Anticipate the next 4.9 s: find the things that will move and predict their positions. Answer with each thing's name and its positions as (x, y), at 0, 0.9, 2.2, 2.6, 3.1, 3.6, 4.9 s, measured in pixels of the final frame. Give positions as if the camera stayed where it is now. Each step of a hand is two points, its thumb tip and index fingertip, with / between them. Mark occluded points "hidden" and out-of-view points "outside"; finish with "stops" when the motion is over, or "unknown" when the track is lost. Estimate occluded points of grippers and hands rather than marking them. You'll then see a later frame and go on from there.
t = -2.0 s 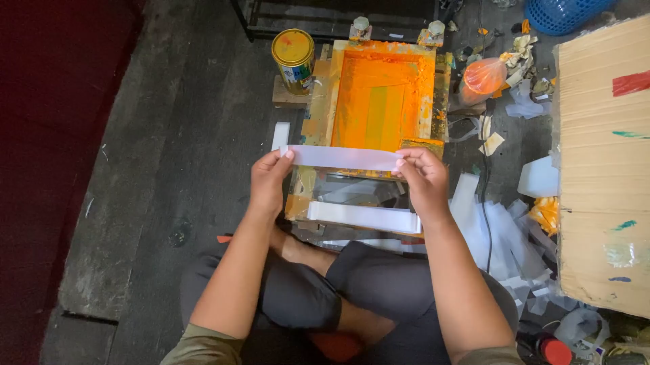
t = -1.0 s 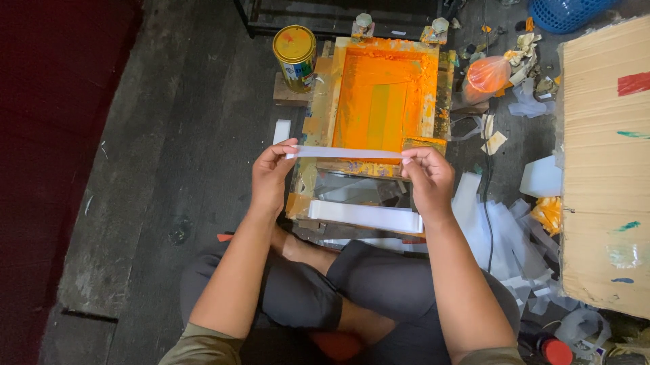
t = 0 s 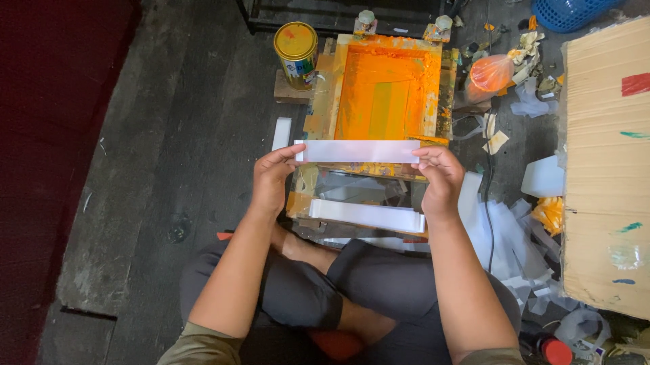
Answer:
translucent white plastic strip: (357, 151) (362, 157) (407, 183) (406, 190) (410, 185) (396, 179) (352, 157)
left hand: (296, 166)/(302, 147) (309, 160)/(305, 150) (345, 183)/(346, 171) (354, 197)/(358, 180) (350, 191)/(355, 177) (336, 177)/(337, 164) (306, 154)/(299, 146)
right hand: (421, 164)/(413, 155) (413, 159)/(424, 143) (367, 183)/(362, 167) (356, 189)/(350, 170) (360, 188)/(354, 171) (373, 177)/(369, 163) (408, 159)/(400, 148)

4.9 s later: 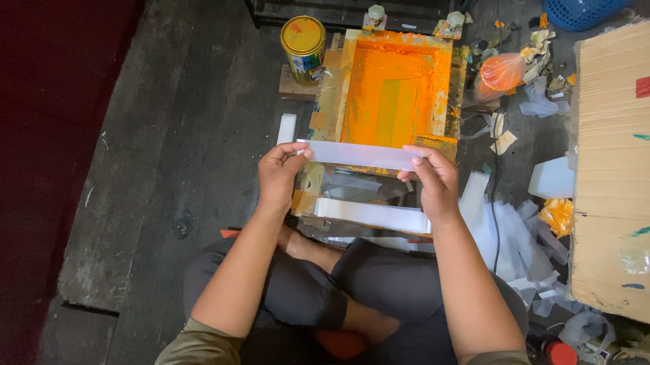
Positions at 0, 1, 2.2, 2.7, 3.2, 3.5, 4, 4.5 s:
translucent white plastic strip: (360, 155) (356, 153) (313, 180) (311, 185) (316, 183) (324, 180) (343, 172) (365, 154)
left hand: (312, 151)/(306, 143) (305, 151)/(291, 146) (360, 182)/(352, 167) (363, 183)/(359, 180) (357, 181)/(347, 178) (351, 175)/(340, 174) (345, 175)/(330, 174) (318, 150)/(325, 154)
right hand: (416, 159)/(408, 147) (417, 158)/(411, 146) (366, 182)/(362, 170) (357, 190)/(351, 178) (369, 184)/(365, 170) (382, 176)/(379, 163) (401, 166)/(400, 154) (426, 158)/(426, 146)

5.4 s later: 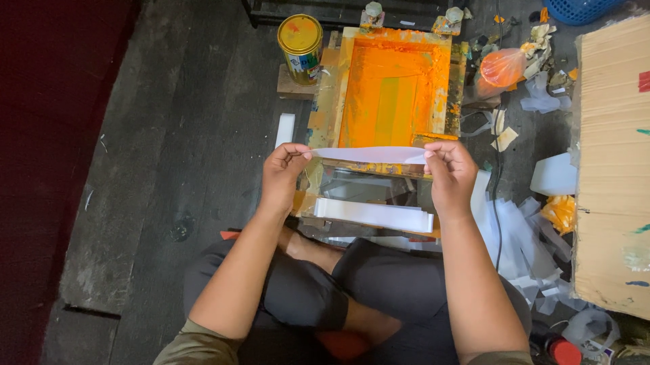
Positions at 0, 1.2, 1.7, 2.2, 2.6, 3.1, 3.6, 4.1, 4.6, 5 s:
translucent white plastic strip: (368, 154) (366, 150) (350, 157) (302, 161) (272, 143) (275, 128) (275, 142) (277, 148) stops
left hand: (311, 154)/(308, 149) (308, 153)/(305, 143) (292, 157)/(283, 133) (240, 170)/(245, 152) (230, 163)/(229, 153) (256, 169)/(263, 160) (265, 174)/(269, 175) (274, 181)/(269, 180) (281, 183)/(272, 179) (282, 180)/(271, 171)
right hand: (429, 153)/(426, 147) (424, 158)/(427, 153) (398, 168)/(418, 143) (349, 175)/(356, 166) (311, 129)/(311, 124) (283, 92)/(274, 85) (276, 106)/(278, 107) (279, 117)/(280, 110) (275, 121)/(282, 111) (274, 124)/(281, 114)

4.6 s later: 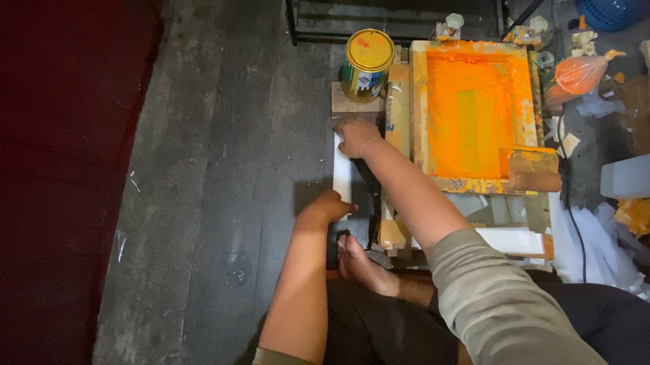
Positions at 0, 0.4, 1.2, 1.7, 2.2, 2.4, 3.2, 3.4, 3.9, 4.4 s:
translucent white plastic strip: (500, 240) (500, 240) (500, 240) (500, 240) (500, 240) (500, 240) (481, 250) stops
left hand: (361, 210)/(338, 206) (362, 207)/(336, 196) (362, 205)/(334, 186) (394, 208)/(348, 167) (449, 269)/(440, 217) (447, 269)/(439, 219) (436, 253)/(429, 230) stops
right hand: (338, 143)/(340, 131) (338, 146)/(340, 134) (332, 169)/(325, 155) (492, 239)/(482, 221) (540, 241)/(535, 211) (500, 269)/(486, 227) (503, 259)/(494, 238) stops

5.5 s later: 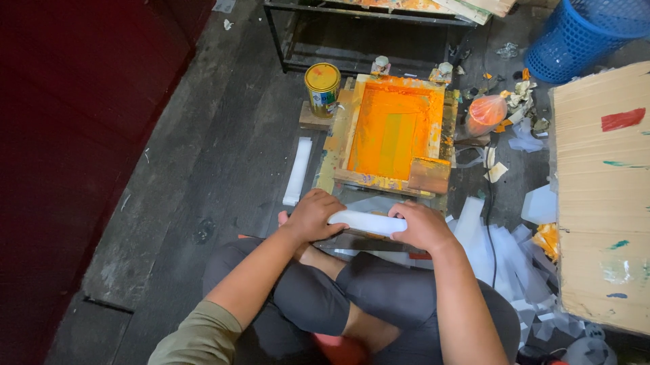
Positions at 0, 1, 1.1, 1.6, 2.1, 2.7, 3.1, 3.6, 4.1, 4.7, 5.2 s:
translucent white plastic strip: (366, 221) (379, 195) (379, 192) (379, 184) (386, 192) (417, 228) (415, 224) (375, 187) (356, 179) (337, 190) (329, 201)
left hand: (348, 225)/(346, 210) (344, 194)/(338, 173) (342, 189)/(335, 169) (334, 177)/(336, 169) (337, 176)/(343, 175) (368, 207)/(368, 204) (364, 203)/(365, 202) (328, 176)/(331, 180) (309, 167)/(312, 173) (340, 181)/(356, 171) (368, 201)/(373, 200)
right hand: (394, 237)/(392, 220) (401, 217)/(407, 186) (412, 203)/(422, 178) (419, 194)/(411, 176) (405, 194)/(396, 180) (370, 201)/(363, 184) (374, 200)/(363, 186) (402, 189)/(389, 174) (401, 186)/(392, 177) (384, 197)/(388, 190) (367, 204)/(367, 198)

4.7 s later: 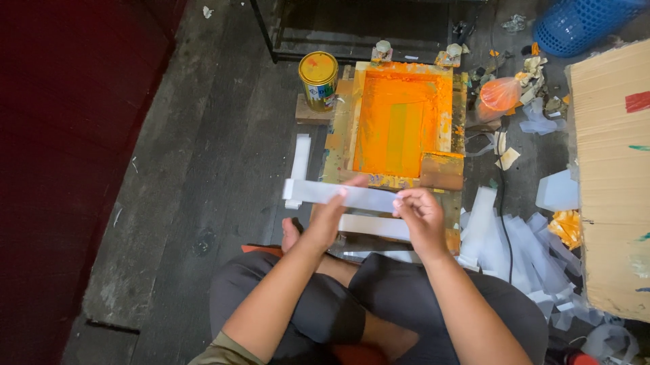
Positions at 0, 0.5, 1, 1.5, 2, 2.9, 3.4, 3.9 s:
translucent white plastic strip: (343, 196) (336, 208) (357, 190) (374, 181) (378, 181) (387, 185) (412, 201) (406, 223)
left hand: (348, 190)/(364, 176) (379, 208)/(384, 206) (351, 184)/(343, 189) (327, 175)/(330, 176) (322, 181)/(326, 174) (337, 183)/(331, 175) (355, 196)/(349, 189) (379, 225)/(379, 214)
right hand: (396, 202)/(399, 194) (378, 212)/(378, 205) (414, 198)/(414, 192) (429, 192)/(430, 187) (433, 191)/(435, 189) (437, 192)/(452, 180) (413, 206)/(406, 180) (376, 220)/(373, 186)

